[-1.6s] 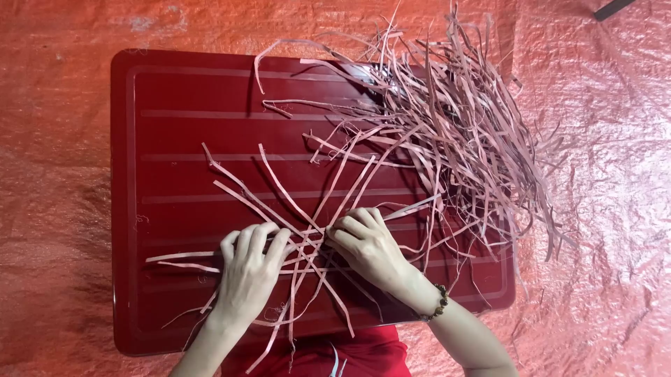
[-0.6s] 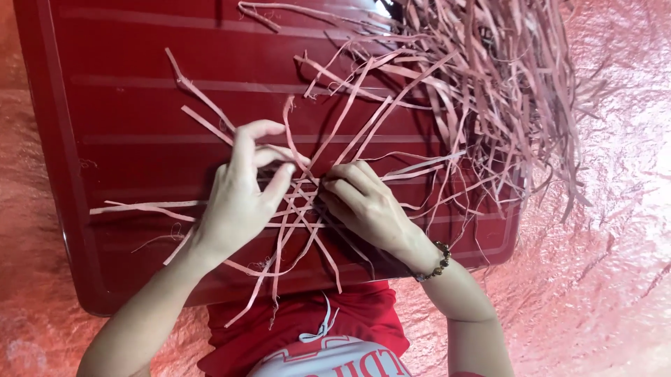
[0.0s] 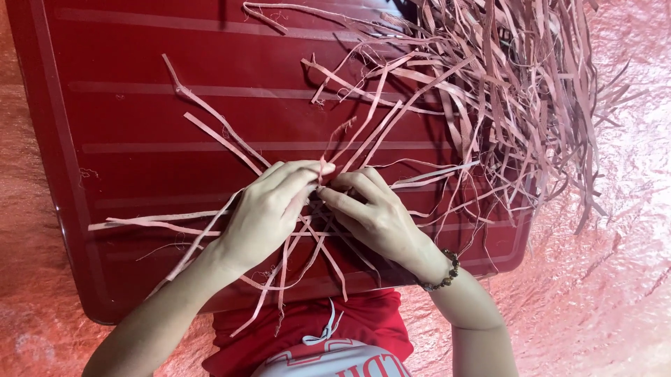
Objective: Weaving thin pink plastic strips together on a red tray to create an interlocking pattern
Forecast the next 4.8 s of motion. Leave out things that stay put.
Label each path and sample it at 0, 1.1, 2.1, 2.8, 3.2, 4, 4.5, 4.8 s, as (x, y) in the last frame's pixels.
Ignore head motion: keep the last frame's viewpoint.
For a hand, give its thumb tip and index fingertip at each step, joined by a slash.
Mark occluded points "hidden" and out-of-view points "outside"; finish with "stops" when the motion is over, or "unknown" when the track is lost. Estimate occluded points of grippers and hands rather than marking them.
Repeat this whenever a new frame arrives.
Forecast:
left hand: (314, 181)/(323, 175) (325, 193)/(312, 196) (308, 200)/(309, 183) (299, 203)/(302, 186) (299, 197)/(303, 191) (303, 197)/(308, 186) (305, 198)/(305, 188) (306, 196)/(304, 189)
right hand: (333, 198)/(320, 193) (333, 199)/(320, 191) (328, 195)/(322, 186) (329, 196)/(328, 187) (327, 194)/(327, 187) (331, 192)/(330, 183) (330, 194)/(327, 183) (328, 197)/(325, 186)

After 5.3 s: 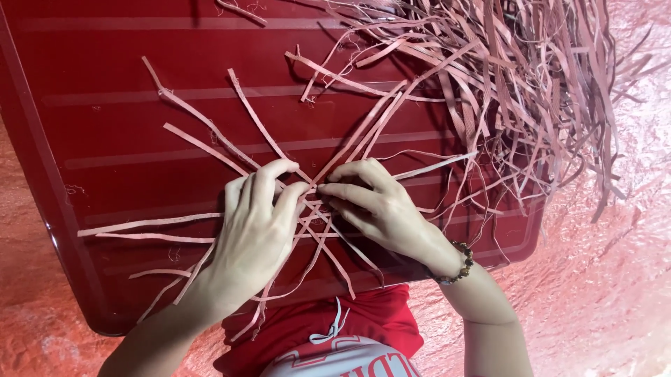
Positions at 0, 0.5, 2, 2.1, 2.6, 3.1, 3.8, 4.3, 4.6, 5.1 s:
left hand: (296, 200)/(300, 187) (300, 202)/(306, 189) (307, 215)/(312, 196) (304, 212)/(312, 199) (310, 216)/(313, 200) (313, 216)/(311, 199) (314, 220)/(312, 197) (315, 224)/(312, 196) (302, 212)/(306, 202) (292, 216)/(301, 207)
right hand: (333, 200)/(324, 192) (331, 200)/(323, 189) (331, 225)/(330, 210) (329, 221)/(331, 210) (328, 223)/(328, 207) (327, 223)/(329, 209) (341, 214)/(340, 211) (339, 214)/(337, 210) (345, 226)/(332, 207) (345, 224)/(341, 213)

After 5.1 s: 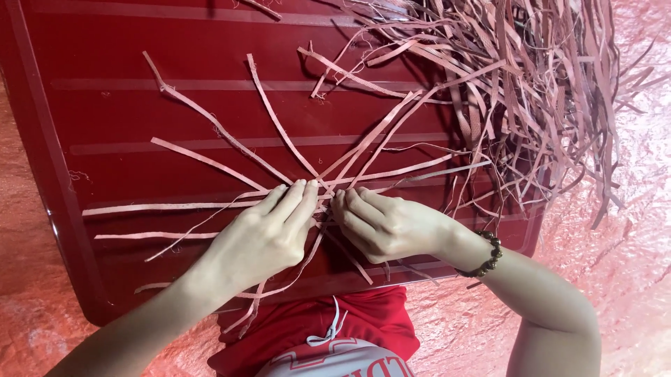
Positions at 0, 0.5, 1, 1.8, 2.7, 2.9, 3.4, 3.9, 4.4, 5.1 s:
left hand: (295, 212)/(304, 204) (306, 212)/(303, 202) (298, 230)/(313, 204) (280, 223)/(303, 206) (321, 237)/(311, 207) (323, 239)/(310, 200) (319, 238)/(312, 198) (317, 229)/(311, 198) (283, 231)/(310, 196) (299, 216)/(309, 200)
right hand: (348, 221)/(344, 211) (343, 222)/(341, 212) (342, 220)/(338, 214) (337, 227)/(338, 213) (334, 229)/(341, 218) (330, 235)/(338, 218) (339, 221)/(334, 213) (341, 223)/(328, 209) (329, 238)/(334, 213) (326, 232)/(334, 223)

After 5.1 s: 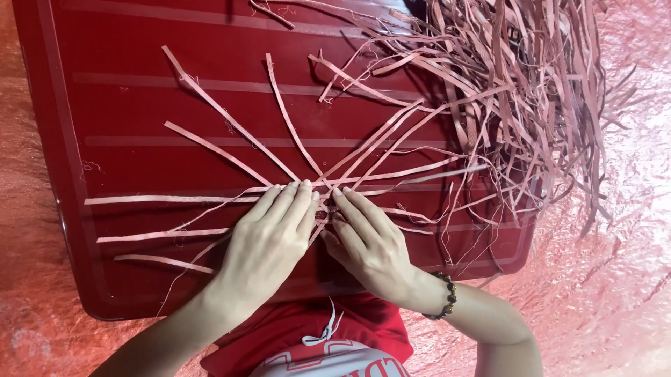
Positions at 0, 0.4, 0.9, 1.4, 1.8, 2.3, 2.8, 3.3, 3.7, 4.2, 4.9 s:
left hand: (301, 211)/(312, 196) (304, 209)/(314, 195) (304, 209)/(312, 196) (314, 210)/(312, 191) (310, 215)/(330, 176) (312, 218)/(329, 181) (317, 222)/(329, 185) (308, 222)/(322, 194) (284, 201)/(317, 181) (302, 201)/(313, 194) (294, 198)/(313, 185)
right hand: (327, 227)/(336, 218) (326, 227)/(330, 216) (337, 228)/(333, 226) (341, 223)/(340, 214) (344, 212)/(354, 194) (349, 209)/(350, 200) (348, 208)/(347, 203) (339, 218)/(350, 202) (321, 215)/(348, 198) stops

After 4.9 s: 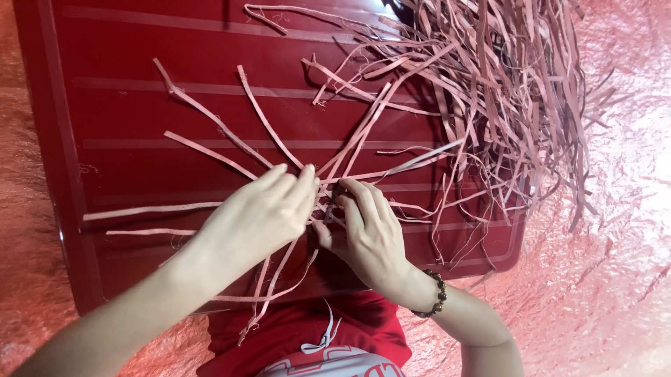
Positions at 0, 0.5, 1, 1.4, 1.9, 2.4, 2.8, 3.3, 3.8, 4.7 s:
left hand: (287, 199)/(306, 186) (302, 230)/(281, 208) (304, 223)/(284, 206) (303, 224)/(285, 206) (301, 222)/(288, 206) (330, 238)/(299, 199) (324, 235)/(302, 199) (320, 224)/(302, 200) stops
right hand: (318, 217)/(339, 201) (316, 216)/(340, 203) (321, 206)/(311, 171) (327, 201)/(309, 166) (325, 203)/(311, 170) (345, 204)/(316, 189) (338, 210)/(324, 196) (333, 214)/(318, 192) (333, 201)/(305, 187) (336, 203)/(310, 190)

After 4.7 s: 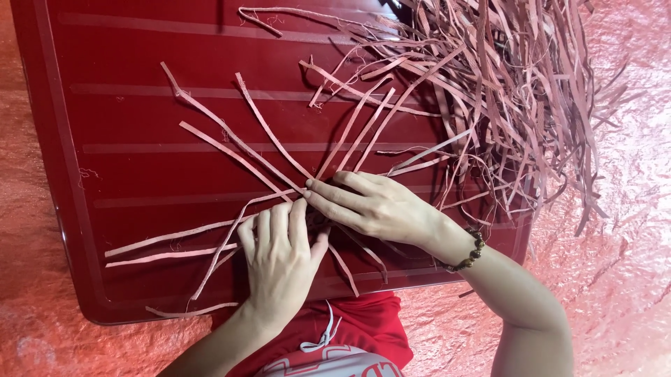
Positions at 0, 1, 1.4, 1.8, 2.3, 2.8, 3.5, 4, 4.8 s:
woven lattice of pink strips: (312, 204) (320, 207) (321, 204) (321, 203) (321, 209) (311, 209) (315, 217) (308, 218) (305, 221)
left hand: (323, 230)/(301, 201) (309, 229)/(310, 191) (306, 223)/(311, 189) (300, 217)/(311, 190) (309, 226)/(309, 198) (264, 257)/(267, 210) (243, 265)/(294, 215) (297, 243)/(297, 197) (296, 243)/(295, 205)
right hand: (335, 206)/(309, 193) (332, 223)/(332, 190) (329, 225)/(331, 198) (332, 219)/(332, 198) (335, 218)/(338, 207) (328, 221)/(328, 201) (381, 289)/(367, 262) (317, 238)/(315, 205) (315, 240)/(311, 213)

